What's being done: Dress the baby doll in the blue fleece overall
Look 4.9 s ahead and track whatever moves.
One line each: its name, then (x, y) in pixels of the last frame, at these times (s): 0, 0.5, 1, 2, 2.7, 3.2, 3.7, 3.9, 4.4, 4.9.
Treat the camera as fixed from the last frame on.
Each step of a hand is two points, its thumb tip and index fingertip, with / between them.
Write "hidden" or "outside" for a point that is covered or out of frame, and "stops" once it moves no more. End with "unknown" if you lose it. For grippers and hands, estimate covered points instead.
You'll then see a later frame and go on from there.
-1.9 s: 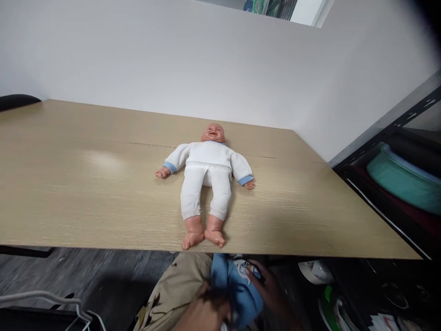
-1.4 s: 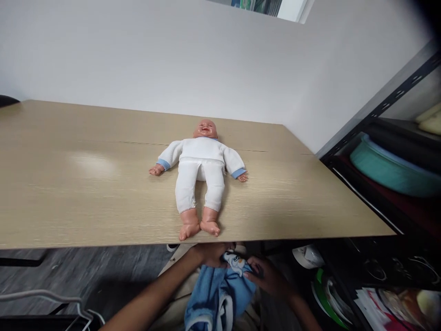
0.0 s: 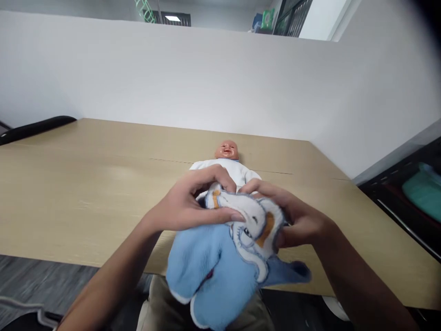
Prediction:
blue fleece overall: (227, 257) (244, 226) (223, 215) (225, 218) (240, 228) (240, 226) (237, 235) (234, 230) (231, 212) (225, 233)
left hand: (238, 220)/(229, 202) (240, 171)/(230, 164) (237, 165)/(231, 170) (226, 193)/(220, 190) (212, 256)/(211, 237) (213, 239)/(207, 237) (220, 256)/(221, 245) (221, 236)/(218, 222) (220, 207)/(220, 198) (211, 224)/(210, 213)
right hand: (275, 250)/(242, 211) (272, 213)/(262, 214) unknown

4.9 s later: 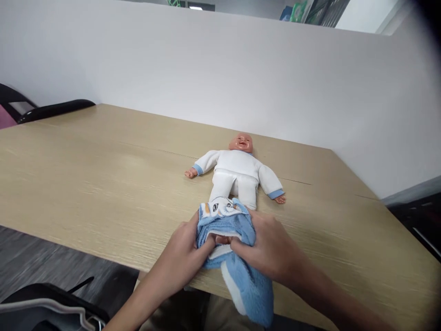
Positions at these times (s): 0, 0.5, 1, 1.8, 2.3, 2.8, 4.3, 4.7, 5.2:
blue fleece overall: (233, 241) (228, 244) (232, 234) (242, 224) (247, 229) (248, 227) (248, 216) stops
left hand: (220, 231)/(219, 217) (207, 233)/(210, 233) (209, 220)/(212, 214) (214, 201)/(216, 198) (244, 220)/(239, 201) (250, 225)/(252, 213) (243, 212)/(245, 213) (250, 210)/(247, 212) (247, 218)/(246, 219)
right hand: (231, 235)/(231, 225) (222, 239)/(222, 222) (232, 232)/(229, 223) (256, 216)/(247, 203) (262, 216)/(255, 201) (270, 215)/(257, 205) (284, 240)/(251, 230) (268, 225)/(251, 210) (264, 208)/(263, 217)

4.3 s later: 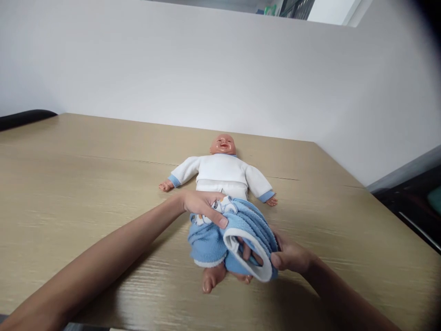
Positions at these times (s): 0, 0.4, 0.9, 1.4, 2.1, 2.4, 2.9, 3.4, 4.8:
blue fleece overall: (233, 233) (232, 230) (230, 232) (239, 254) (235, 264) (236, 267) (240, 248) (237, 245) (225, 223)
left hand: (226, 230)/(230, 228) (233, 228)/(232, 227) (228, 240)/(230, 237) (237, 265)/(249, 248) (228, 265)/(240, 224) (233, 265)/(244, 227) (238, 254)/(251, 226) (226, 260)/(227, 223) (201, 199)/(202, 200)
right hand: (275, 264)/(239, 249) (256, 243)/(237, 223) (251, 220)/(252, 230) (238, 269)/(246, 245) (252, 285)/(256, 273) (254, 276)/(251, 253) (260, 260)/(271, 240) (266, 260)/(260, 231) (254, 201)/(251, 201)

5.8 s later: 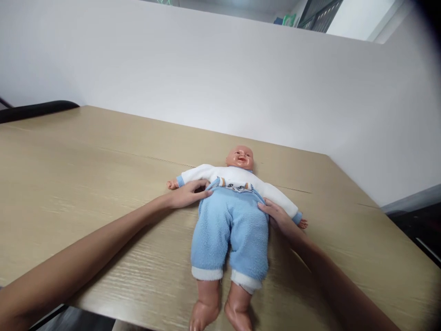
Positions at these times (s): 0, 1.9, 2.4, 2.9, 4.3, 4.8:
blue fleece overall: (232, 222) (230, 218) (231, 213) (230, 212) hidden (229, 217)
left hand: (215, 192)/(207, 196) (214, 181)/(213, 185) (210, 180)/(213, 180) (211, 177)/(213, 179) unknown
right hand: (257, 203)/(251, 200) (258, 196)/(257, 200) (262, 193)/(253, 191) (263, 193)/(254, 193) unknown

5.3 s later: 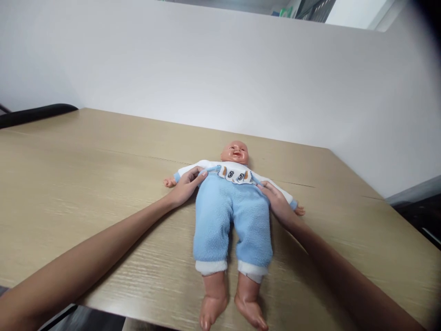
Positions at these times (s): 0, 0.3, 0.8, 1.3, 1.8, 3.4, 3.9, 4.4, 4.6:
right hand: (259, 183)/(260, 189) (267, 166)/(266, 183) (255, 178)/(258, 181) (229, 154)/(230, 155) (199, 169)/(194, 169) (218, 161)/(222, 166) (223, 158)/(227, 162) (229, 157)/(230, 161) (238, 161)/(241, 169)

